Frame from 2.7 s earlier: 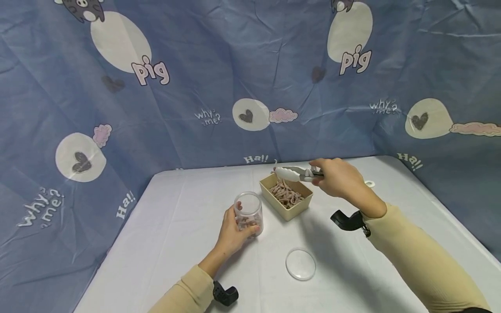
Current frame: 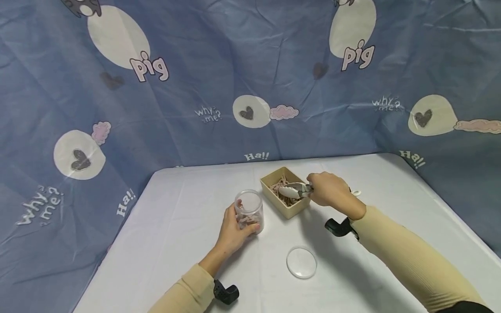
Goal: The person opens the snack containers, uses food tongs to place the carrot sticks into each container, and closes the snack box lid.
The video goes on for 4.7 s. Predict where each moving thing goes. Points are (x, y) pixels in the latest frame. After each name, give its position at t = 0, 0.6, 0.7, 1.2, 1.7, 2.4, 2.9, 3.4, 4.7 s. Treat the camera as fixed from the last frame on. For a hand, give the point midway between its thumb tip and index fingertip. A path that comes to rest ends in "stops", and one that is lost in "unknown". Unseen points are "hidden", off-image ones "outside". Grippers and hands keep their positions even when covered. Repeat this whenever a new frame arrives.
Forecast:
metal food tongs with white tips: (303, 190) (305, 183) (305, 181) (305, 178) (287, 180) (275, 196) (276, 198) (288, 180) (296, 190)
small bunch of brownish snack sticks: (279, 187) (278, 176) (277, 174) (276, 169) (252, 172) (242, 198) hidden hidden hidden
right hand: (306, 192) (307, 181) (308, 180) (308, 177) (292, 179) (278, 196) (279, 197) (294, 179) (299, 193)

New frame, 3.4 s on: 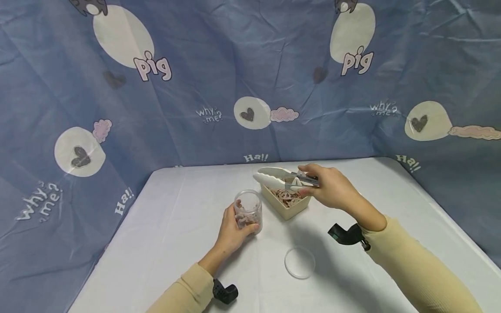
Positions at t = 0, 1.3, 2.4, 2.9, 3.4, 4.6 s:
metal food tongs with white tips: (289, 180) (295, 191) (299, 192) (301, 187) (304, 178) (279, 196)
small bunch of brownish snack sticks: hidden hidden (278, 186) (276, 180) (275, 170) (242, 190)
right hand: (295, 179) (298, 193) (303, 198) (306, 194) (308, 184) (284, 200)

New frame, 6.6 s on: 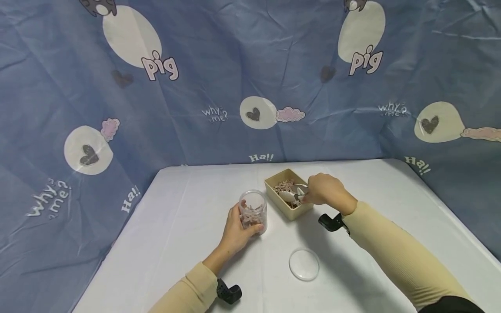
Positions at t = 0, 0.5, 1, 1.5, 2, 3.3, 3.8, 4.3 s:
metal food tongs with white tips: (301, 194) (302, 191) (306, 188) (308, 182) (308, 178) (279, 192) (276, 197) (279, 200)
small bunch of brownish snack sticks: hidden (281, 185) (284, 179) (284, 173) (283, 166) (245, 180) (243, 187) (245, 189)
right hand: (304, 199) (303, 198) (311, 194) (313, 191) (313, 188) (284, 196) (282, 200) (283, 201)

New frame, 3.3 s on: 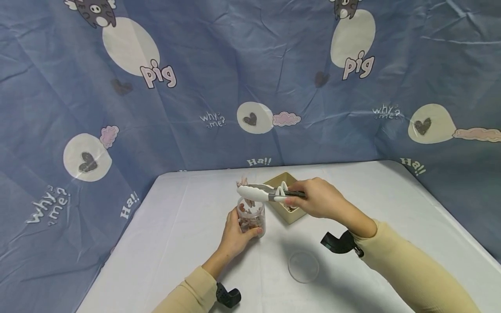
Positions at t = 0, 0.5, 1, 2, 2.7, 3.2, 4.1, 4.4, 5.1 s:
metal food tongs with white tips: (276, 194) (273, 199) (276, 202) (282, 203) (306, 189) (293, 193) (297, 194) (295, 196) (300, 193)
right hand: (281, 198) (279, 202) (280, 203) (289, 206) (310, 195) (293, 202) (302, 199) (298, 202) (304, 200)

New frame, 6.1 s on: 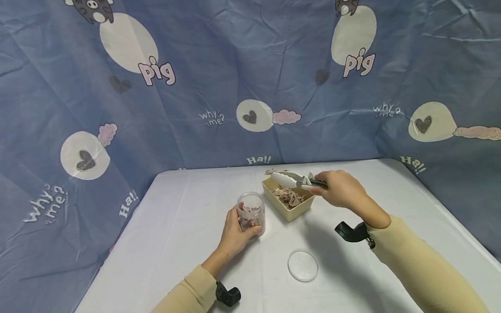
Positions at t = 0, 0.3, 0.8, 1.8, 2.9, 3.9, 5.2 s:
metal food tongs with white tips: (303, 182) (295, 183) (283, 196) (282, 196) (299, 192) (297, 195) (304, 192)
small bunch of brownish snack sticks: (270, 172) (258, 173) (243, 191) hidden hidden hidden hidden
right hand: (307, 188) (300, 188) (288, 198) (290, 196) (297, 186) (301, 199) (305, 190)

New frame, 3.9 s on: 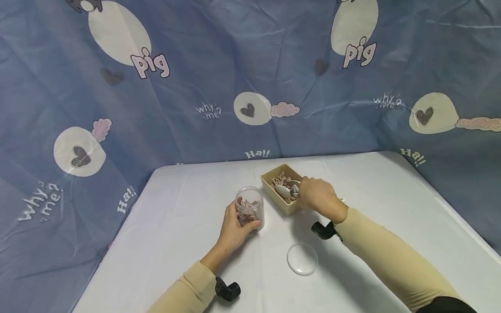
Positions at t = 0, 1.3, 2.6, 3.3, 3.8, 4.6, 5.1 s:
metal food tongs with white tips: (295, 190) (302, 186) (302, 179) (274, 187) (271, 196) (300, 183) (291, 185)
small bunch of brownish snack sticks: hidden (280, 174) (273, 161) (240, 174) (236, 188) hidden hidden
right hand: (299, 193) (304, 185) (304, 177) (277, 186) (272, 196) (300, 181) (293, 185)

